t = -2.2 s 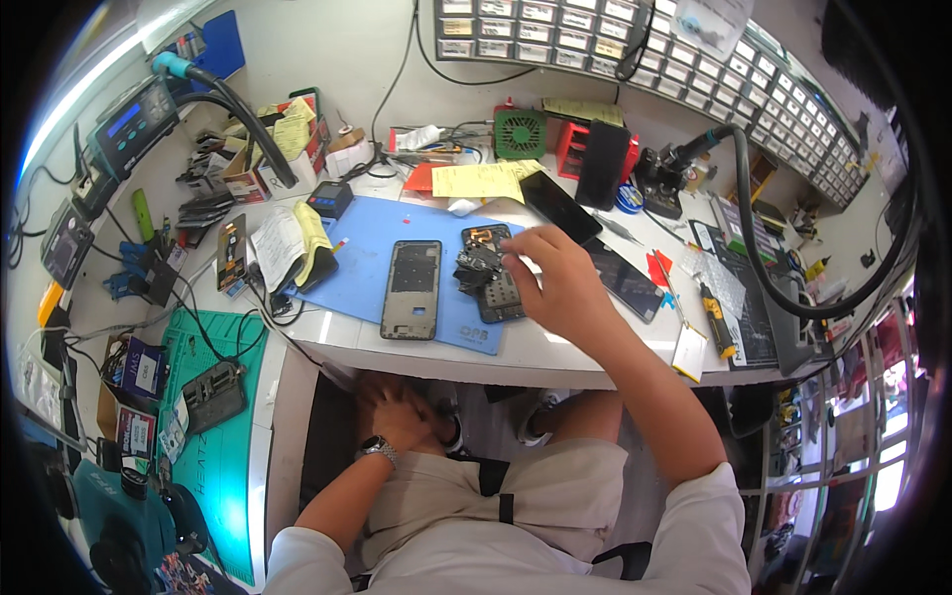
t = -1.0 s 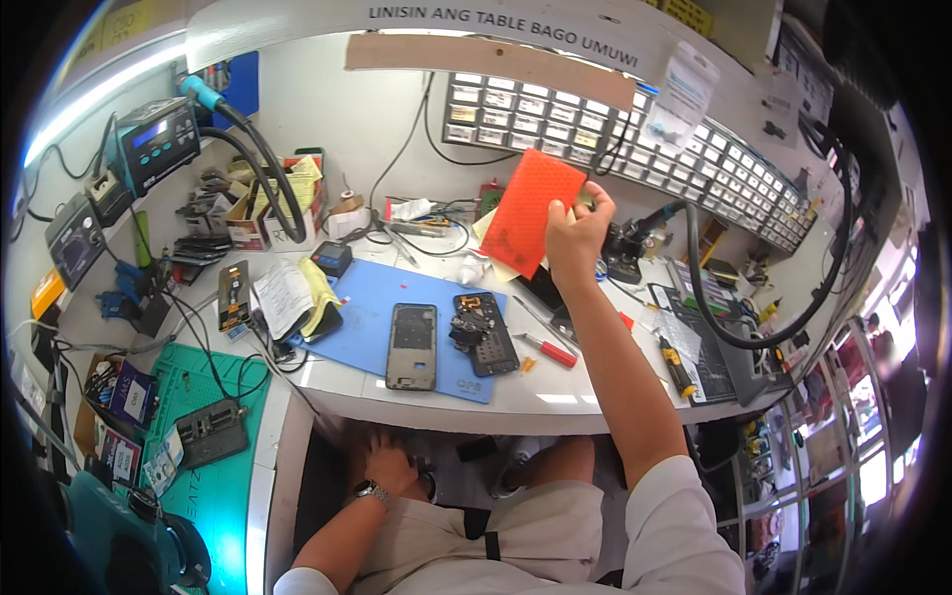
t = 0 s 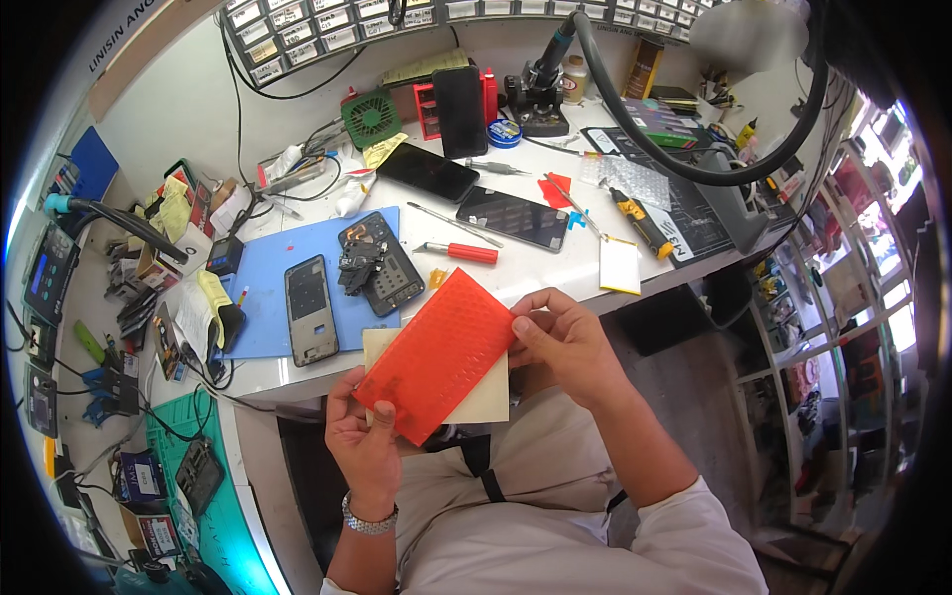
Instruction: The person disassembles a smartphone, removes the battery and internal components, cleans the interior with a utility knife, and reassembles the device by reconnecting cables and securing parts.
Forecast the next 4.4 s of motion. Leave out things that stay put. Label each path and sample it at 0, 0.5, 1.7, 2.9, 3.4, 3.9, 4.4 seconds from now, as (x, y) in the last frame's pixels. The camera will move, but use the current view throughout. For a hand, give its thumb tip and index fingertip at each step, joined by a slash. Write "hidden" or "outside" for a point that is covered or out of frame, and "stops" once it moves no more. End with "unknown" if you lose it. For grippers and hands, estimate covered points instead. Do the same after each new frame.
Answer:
red bubble-wrap pouch: (437, 356) (437, 382) (281, 244) stops
pale yellow paper slip: (473, 393) (464, 422) (293, 266) stops
replacement screen with orange flex cable: hidden hidden (510, 307) (417, 340) (420, 317) (423, 318) (492, 388)
left hand: (384, 402)/(364, 368) (369, 410)/(355, 376) (487, 372)/(423, 273) (370, 365)/(416, 327) (375, 336)/(438, 297) (380, 342)/(444, 302) (403, 361)/(500, 371)
right hand: (520, 315)/(507, 316) (511, 354)/(504, 361) (583, 285)/(576, 289) (515, 329)/(515, 295) (485, 389)/(477, 366) (481, 391)/(479, 383) (526, 436)/(474, 328)

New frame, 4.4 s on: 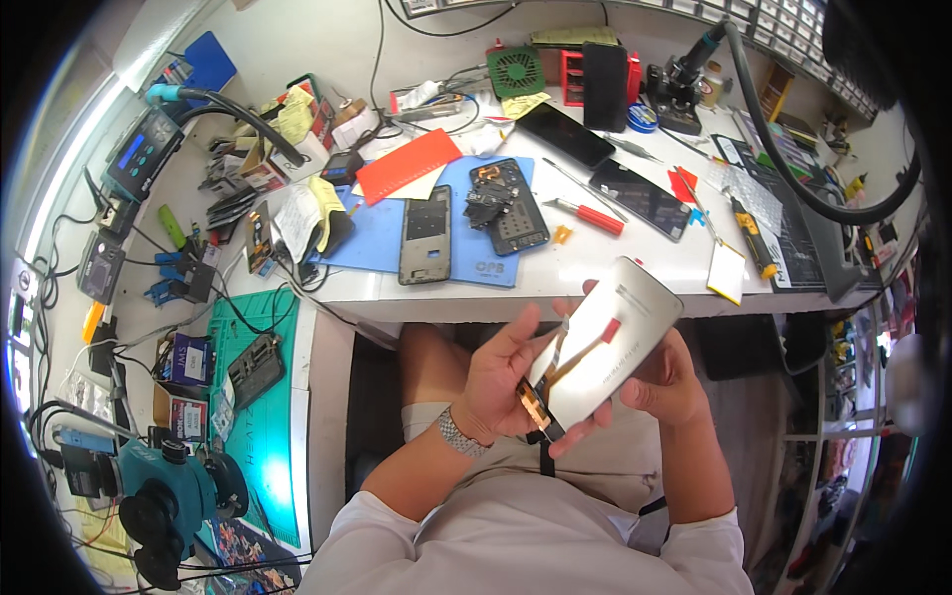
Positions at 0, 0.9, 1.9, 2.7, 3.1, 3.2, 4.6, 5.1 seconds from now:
replacement screen with orange flex cable: (602, 347) (647, 303) (555, 467) (569, 346) (562, 344) (563, 346) (483, 327) hidden
phone chassis with motherboard: (425, 235) (394, 268) (491, 311) (521, 336) (530, 340) (527, 340) (486, 330) (480, 328)
left hand: (520, 300)/(613, 332) (412, 270)/(392, 258) (443, 306)/(508, 277) (501, 381)/(504, 289) (529, 385)/(508, 295) (529, 386)/(505, 294) (490, 317)/(474, 283) (428, 334)/(485, 295)
right hand: (626, 399)/(599, 285) (634, 344)/(661, 254) (584, 506)/(529, 410) (567, 402)/(586, 299) (560, 392)/(574, 323) (560, 387)/(573, 323) (538, 372)/(537, 362) (519, 413)/(509, 390)

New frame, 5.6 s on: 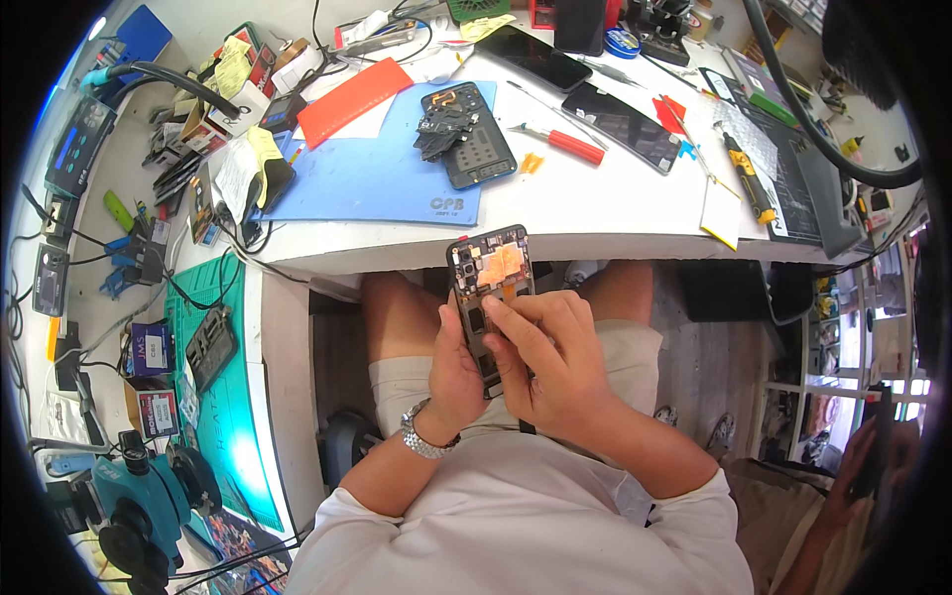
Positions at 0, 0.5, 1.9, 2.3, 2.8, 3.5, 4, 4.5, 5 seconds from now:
phone chassis with motherboard: (492, 290) (476, 270) (507, 278) (501, 280) (498, 281) (486, 319) (489, 324) (495, 304) (473, 285)
silver battery with yellow edges: (720, 213) (720, 213) (720, 213) (720, 213) (720, 213) (725, 207) (728, 204) (630, 240) (492, 306)
left hand: (427, 306)/(492, 281) (431, 306)/(478, 276) (467, 308)/(512, 281) (468, 311)/(503, 284) (471, 318)/(504, 288) (442, 308)/(502, 289) (443, 306)/(501, 289) (474, 322)/(473, 276) (481, 314)/(457, 269)
right hand: (498, 340)/(494, 299) (492, 335)/(501, 301) (511, 321)/(511, 294) (505, 324)/(503, 299) (503, 328)/(504, 302) (678, 246)/(697, 227) (719, 228)/(726, 214) (645, 253)/(650, 223) (511, 318)/(519, 289)

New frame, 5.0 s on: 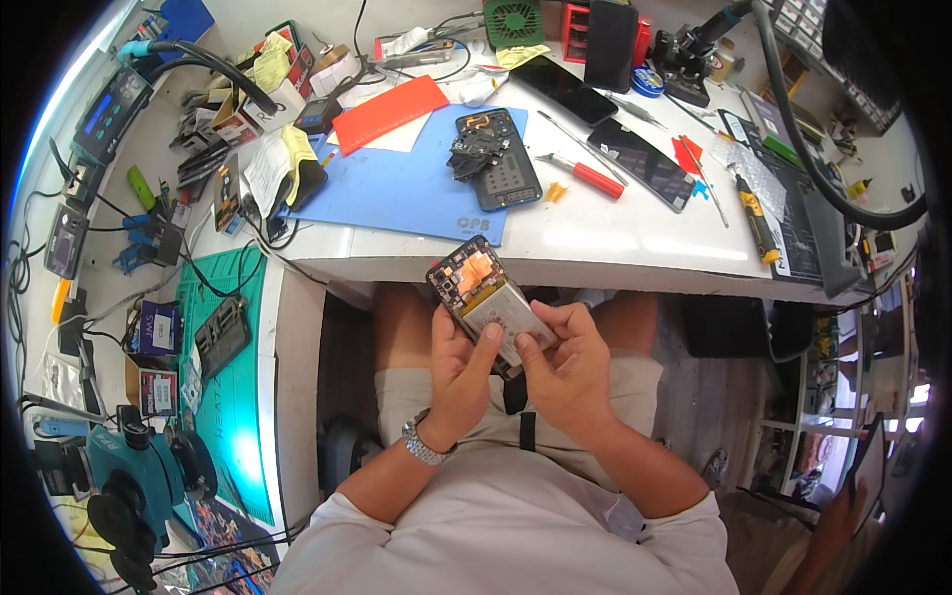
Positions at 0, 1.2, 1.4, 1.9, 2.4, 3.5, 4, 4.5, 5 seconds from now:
phone chassis with motherboard: (488, 302) (508, 330) (511, 336) (510, 339) (509, 337) (520, 346) (511, 339) (516, 341) (521, 344)
silver battery with yellow edges: (506, 323) (510, 352) (511, 359) (510, 360) (522, 361) (526, 362) (520, 357) (526, 359) (533, 360)
left hand: (493, 330)/(473, 286) (509, 344)/(506, 309) (512, 349)/(508, 311) (509, 352)/(506, 314) (500, 350)/(494, 308) (504, 371)/(519, 319) (496, 334)/(509, 318) (504, 340)/(515, 321) (511, 340)/(522, 320)
right hand: (522, 337)/(531, 310) (530, 319)/(530, 320) (533, 321)/(534, 327) (532, 325)/(539, 334) (523, 328)/(526, 323) (545, 322)/(545, 324) (534, 327)/(532, 326) (534, 326)/(538, 329) (538, 322)/(546, 333)

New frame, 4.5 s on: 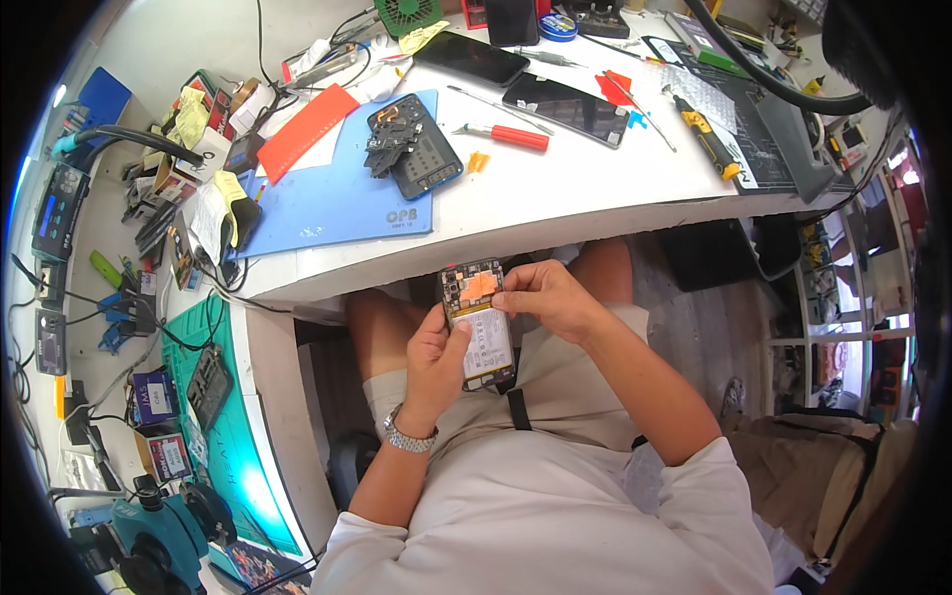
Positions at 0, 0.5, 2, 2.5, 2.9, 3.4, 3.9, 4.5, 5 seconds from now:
phone chassis with motherboard: (479, 321) (487, 323) (439, 355) (429, 339) (438, 342) (460, 349) (462, 352) (456, 351) (448, 350)
silver battery with yellow edges: (483, 339) (492, 339) (449, 369) (437, 356) (445, 362) (466, 376) (470, 378) (464, 377) (458, 377)
black motherboard cover: (390, 144) (390, 144) (390, 144) (418, 136) (433, 303) (451, 319) (455, 322) (445, 319) (436, 317)
left hand: (466, 323)/(473, 301) (474, 322)/(481, 298) (424, 356)/(426, 335) (415, 345)/(418, 320) (416, 334)/(434, 316) (438, 331)/(459, 323) (444, 336)/(461, 325) (449, 342)/(452, 321) (440, 344)/(443, 320)
right hand: (493, 302)/(500, 304) (498, 296)/(510, 306) (415, 138)/(429, 122) (429, 103)/(434, 95) (458, 277)/(460, 262) (472, 297)/(475, 273) (473, 309)/(471, 286) (473, 296)/(469, 275) (477, 326)/(478, 300)

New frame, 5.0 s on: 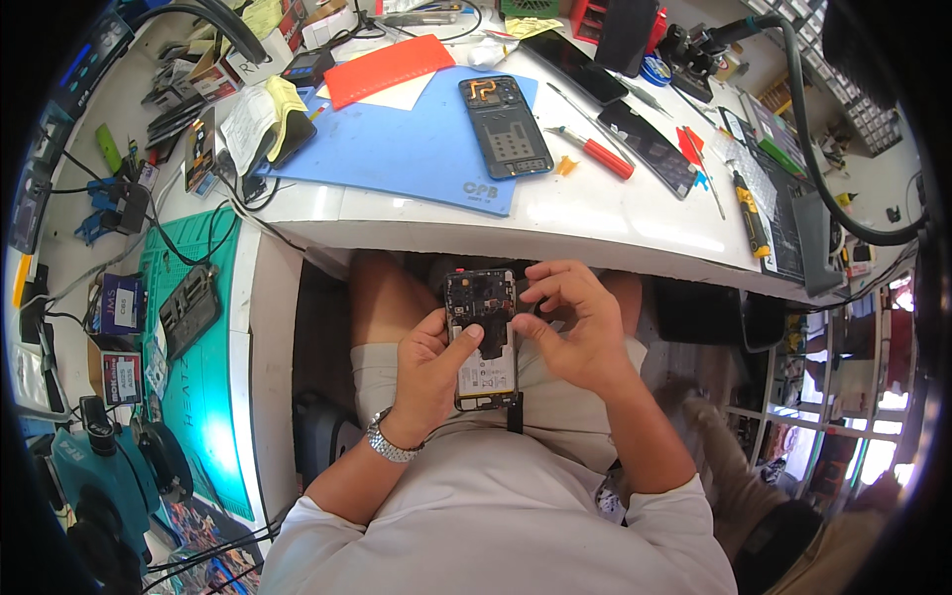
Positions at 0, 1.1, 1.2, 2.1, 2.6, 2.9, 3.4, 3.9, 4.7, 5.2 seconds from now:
phone chassis with motherboard: (482, 339) (449, 206) stops
silver battery with yellow edges: (485, 369) (453, 235) stops
black motherboard cover: (482, 303) (450, 168) stops
gray precision screwdriver: (644, 97) (651, 84) (662, 78) (532, 103) (529, 108) (521, 114) (520, 115) (496, 128) (496, 132) (487, 144)
left hand: (477, 331)/(483, 308) (440, 176)/(446, 171) (437, 177)/(444, 171) (445, 189)/(416, 155) (447, 191)/(424, 156) (445, 185)/(410, 149) (444, 187)/(412, 150) (449, 191)/(449, 176) (453, 197)/(445, 170) (454, 195)/(420, 146)
right hand: (519, 323)/(531, 299) (656, 100)/(657, 80) (659, 83)/(663, 73) (524, 118)/(556, 81) (522, 120)/(560, 85) (513, 124)/(548, 91) (510, 125)/(546, 92) (488, 147)/(527, 99) (486, 159)/(522, 96) (475, 176)/(489, 108)

